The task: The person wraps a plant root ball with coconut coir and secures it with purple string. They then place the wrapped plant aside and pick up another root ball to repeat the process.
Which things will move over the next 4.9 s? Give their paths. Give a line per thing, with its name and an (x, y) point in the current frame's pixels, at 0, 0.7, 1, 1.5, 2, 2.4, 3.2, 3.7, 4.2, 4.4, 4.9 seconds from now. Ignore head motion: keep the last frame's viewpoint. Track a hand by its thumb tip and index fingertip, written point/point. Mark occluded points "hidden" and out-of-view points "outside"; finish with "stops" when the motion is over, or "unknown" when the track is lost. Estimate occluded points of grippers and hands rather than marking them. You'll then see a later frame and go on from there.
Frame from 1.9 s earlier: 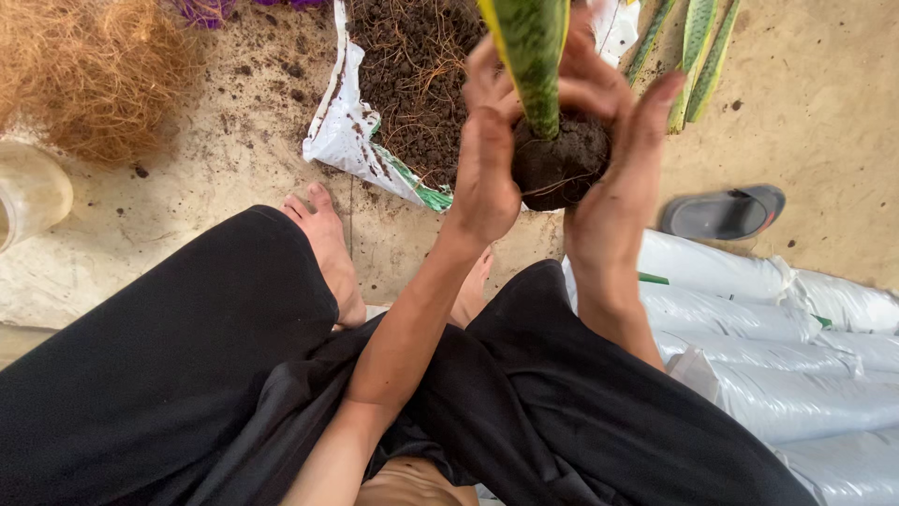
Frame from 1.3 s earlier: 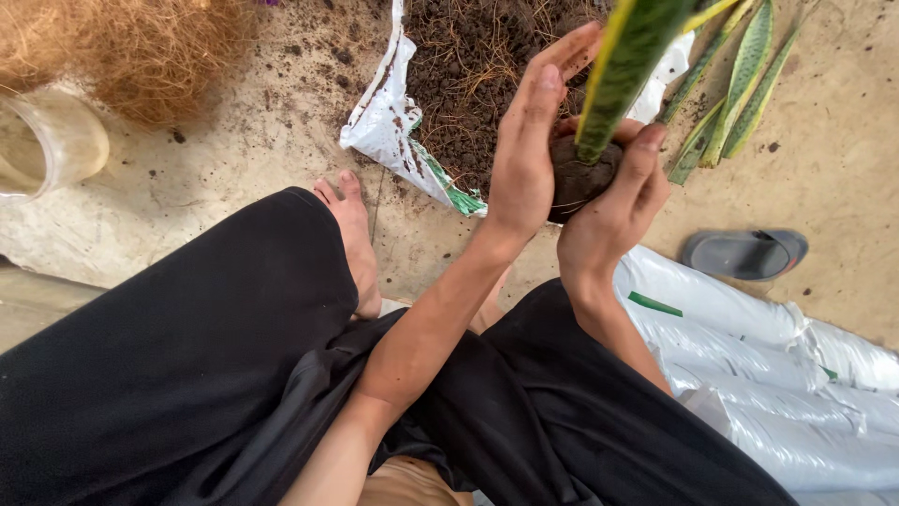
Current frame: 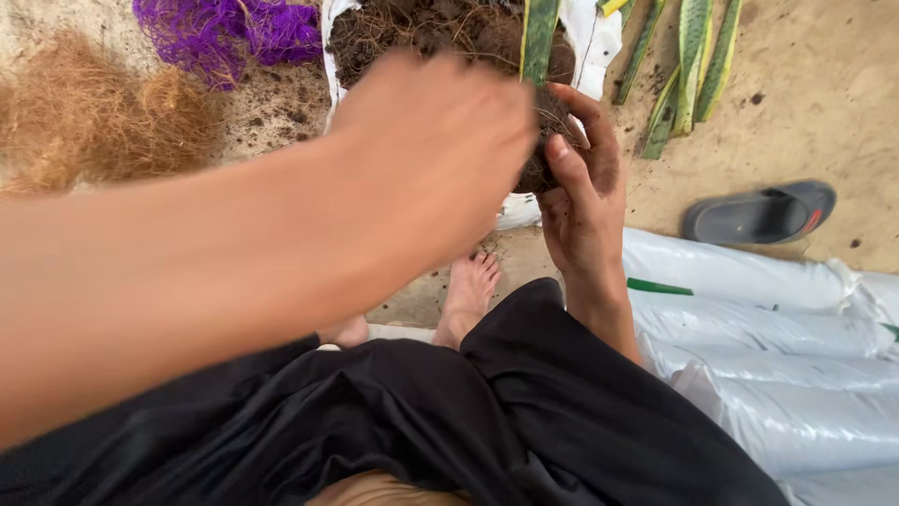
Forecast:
soil root ball with snake plant leaf: (551, 138) (511, 139) (492, 135) (491, 132) (486, 149) stops
clump of brown coconut coir: hidden hidden hidden hidden hidden hidden hidden (181, 168) (181, 168) (169, 176) (145, 194)
left hand: (486, 179)/(452, 127) (479, 167)/(471, 124) (466, 161)/(454, 116) (461, 156)/(455, 124) (469, 173)/(458, 140) (395, 133)/(370, 78) (314, 167)/(276, 124) (201, 198)/(116, 183) (175, 235)/(139, 213) (165, 231)/(145, 221) (97, 245)/(100, 218)
right hand: (558, 147)/(558, 94) (509, 150)/(543, 96) (491, 146)/(519, 100) (484, 137)/(506, 105) (480, 139)/(505, 96) (466, 145)/(487, 96) (425, 168)/(421, 127) (331, 187)/(311, 157) (195, 217)/(155, 177) (187, 233)/(133, 185) (166, 240)/(137, 152)

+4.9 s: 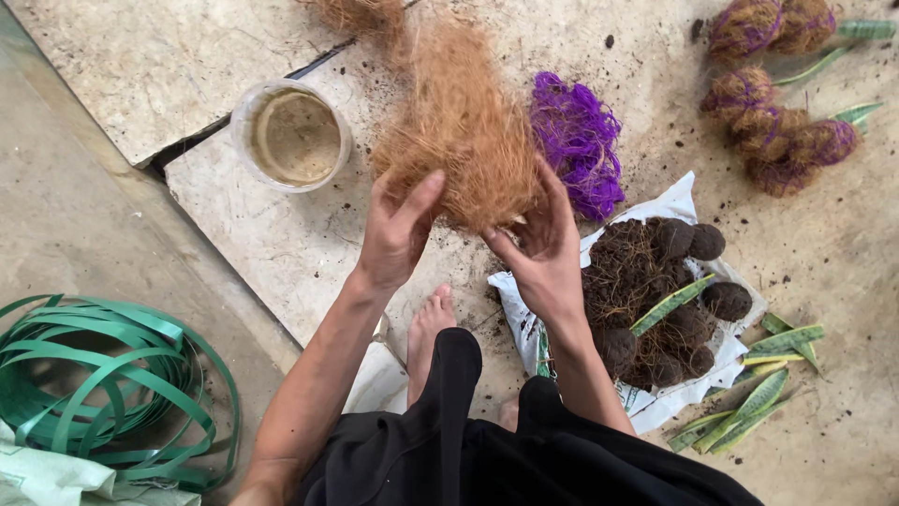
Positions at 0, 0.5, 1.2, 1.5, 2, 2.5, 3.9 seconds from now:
clump of brown coconut coir: (457, 148) (466, 149) (499, 140) (531, 183) (686, 289) (687, 387) (679, 368)
left hand: (448, 184)/(454, 156) (475, 213)/(469, 163) (490, 200)/(485, 168) (530, 215)/(525, 184) (648, 305)/(646, 278) (695, 376)/(695, 361) (706, 340)/(696, 348)
right hand: (485, 232)/(539, 156) (521, 210)/(548, 154) (505, 250)/(506, 216) (584, 251)/(653, 203) (680, 346)/(804, 325) (776, 467)/(828, 490) (725, 393)/(758, 412)

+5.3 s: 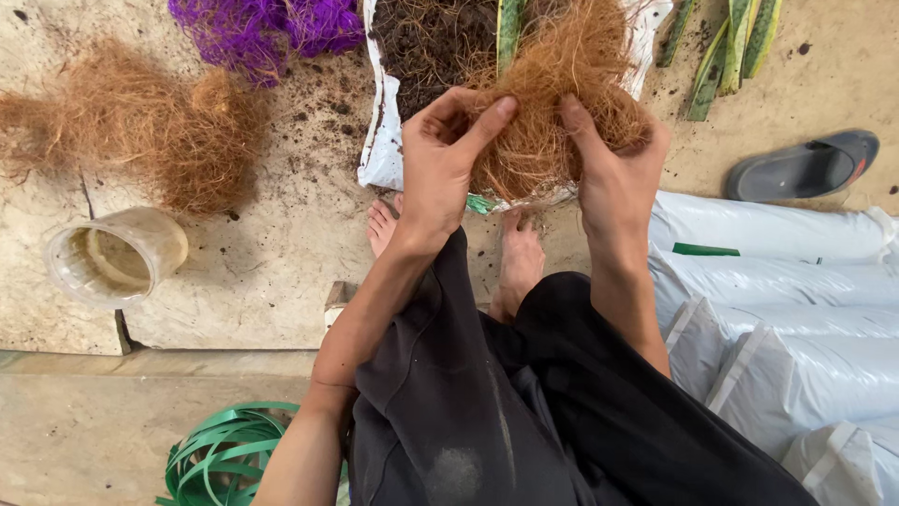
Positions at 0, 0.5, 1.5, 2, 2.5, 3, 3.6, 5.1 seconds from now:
clump of brown coconut coir: (559, 110) (556, 91) (546, 95) (587, 98) (546, 125) (504, 119) (464, 121) (458, 124)
left hand: (502, 114)/(504, 110) (522, 132)/(482, 84) (526, 145)/(537, 132) (501, 132)/(463, 78) (530, 142)/(528, 107) (446, 94)/(513, 50) (429, 127)/(466, 54) (402, 105)/(436, 64)
right hand: (577, 106)/(603, 85) (586, 89)/(622, 72) (609, 111)/(745, 41) (646, 92)/(684, 62) (610, 103)/(620, 69) (573, 89)/(619, 49) (438, 146)/(472, 66) (495, 157)/(519, 114)

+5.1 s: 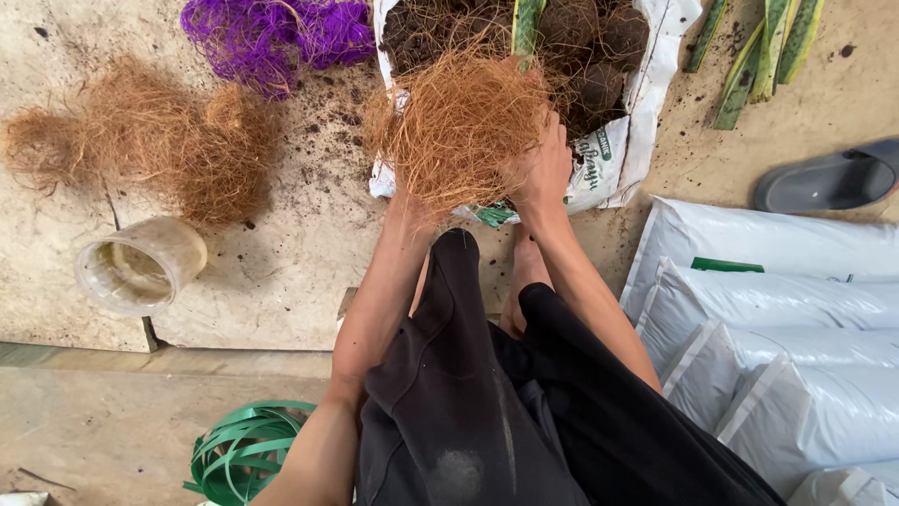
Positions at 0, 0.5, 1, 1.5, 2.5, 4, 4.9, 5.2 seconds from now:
soil root ball with snake plant leaf: (534, 98) (548, 126) (571, 133) (544, 145) (532, 174) (541, 159) (526, 126) (512, 111)
clump of brown coconut coir: (461, 129) (454, 126) (462, 137) (475, 160) (482, 169) (494, 156) (517, 146) (509, 135)
left hand: (404, 111)/(439, 69) (399, 109)/(432, 68) (447, 110)/(481, 70) (493, 128)/(517, 101) (488, 123)/(521, 115) (497, 110)/(540, 93) (478, 100)/(497, 75) (461, 101)/(463, 72)
right hand: (501, 160)/(525, 116) (522, 144)/(547, 105) (539, 160)/(596, 87) (510, 177)/(562, 95) (580, 127)/(575, 112) (503, 222)/(580, 105) (488, 229)/(611, 103) (494, 187)/(563, 100)

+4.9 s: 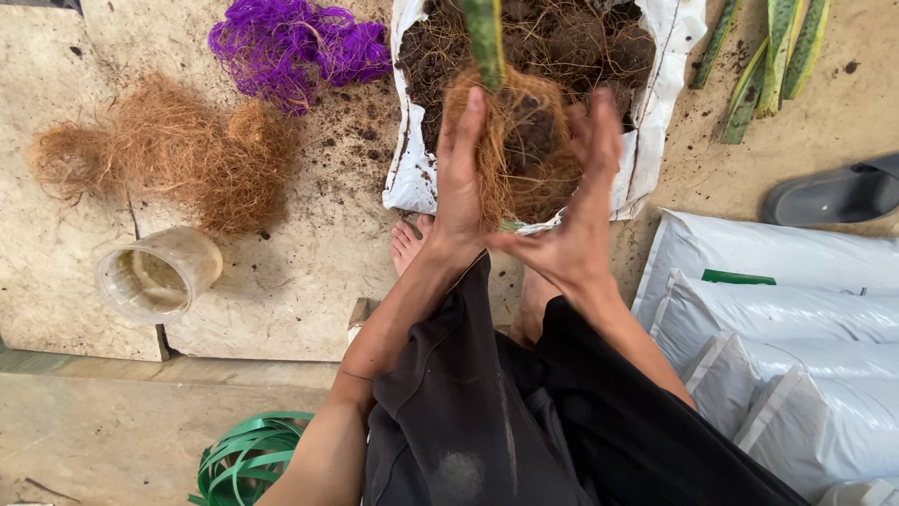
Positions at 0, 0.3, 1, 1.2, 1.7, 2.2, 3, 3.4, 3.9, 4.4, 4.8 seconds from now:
soil root ball with snake plant leaf: (523, 138) (511, 123) (547, 138) (548, 148) (547, 166) (550, 171) (580, 163) (603, 168) (596, 171) (578, 171) (564, 168)
clump of brown coconut coir: (514, 157) (508, 146) (551, 166) (551, 174) (548, 182) (555, 179) (582, 167) (606, 171) (601, 174) (577, 174) (566, 172)
left hand: (475, 113)/(495, 88) (459, 114)/(463, 86) (504, 157)/(506, 96) (523, 167)/(524, 97) (540, 177)/(546, 106) (556, 184)/(558, 112) (554, 176)/(525, 94) (574, 170)/(573, 137) (579, 169)/(595, 140) (570, 162)/(512, 92) (569, 157)/(579, 100)
right hand: (486, 239)/(604, 115) (492, 198)/(560, 112) (506, 241)/(654, 150) (508, 191)/(619, 131) (530, 225)/(526, 202) (619, 154)/(577, 112) (634, 140)/(596, 113) (670, 145)/(639, 115) (670, 182)/(622, 117) (610, 143)/(590, 127) (588, 148)/(571, 122)

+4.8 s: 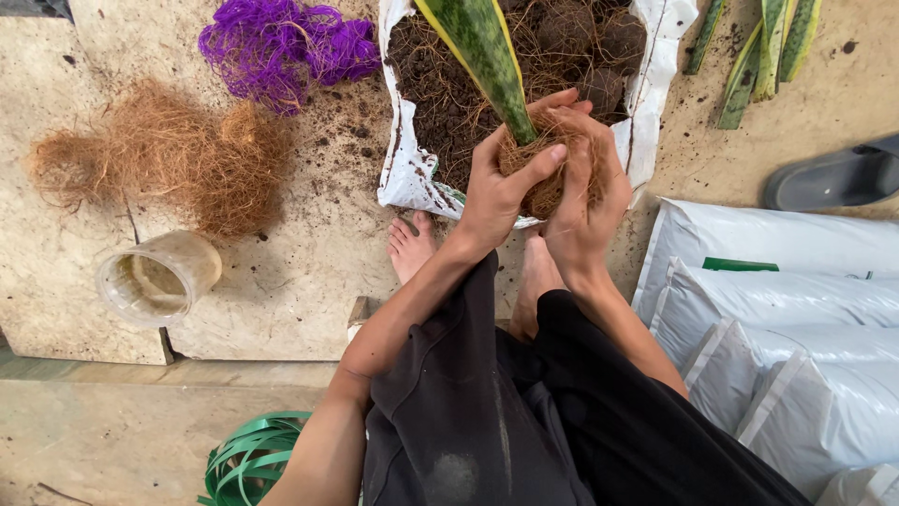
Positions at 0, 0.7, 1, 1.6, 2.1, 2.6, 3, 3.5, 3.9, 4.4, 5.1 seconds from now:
soil root ball with snake plant leaf: (555, 164) (553, 167) (553, 162) (554, 165) (575, 175) (560, 170) (569, 173) (597, 162) (597, 144) (560, 152) (596, 140)
clump of brown coconut coir: (556, 169) (557, 173) (560, 166) (561, 168) (576, 177) (563, 174) (571, 177) (599, 165) (596, 148) (560, 154) (596, 143)
left hand: (559, 153)/(569, 96) (539, 133)/(553, 118) (534, 132)/(545, 120) (558, 146)/(564, 140) (575, 183)/(578, 125) (559, 161)/(558, 104) (554, 149)/(544, 80) (578, 167)/(601, 120) (569, 145)/(582, 95) (549, 148)/(548, 92) (558, 170)/(572, 104)
right hand: (578, 144)/(560, 118) (539, 192)/(617, 121) (526, 179)/(599, 101) (578, 159)/(588, 107) (622, 151)/(607, 107) (551, 183)/(588, 115) (627, 155)/(595, 129) (653, 147)/(628, 113) (602, 159)/(635, 112) (582, 158)/(584, 110) (631, 151)/(631, 102)

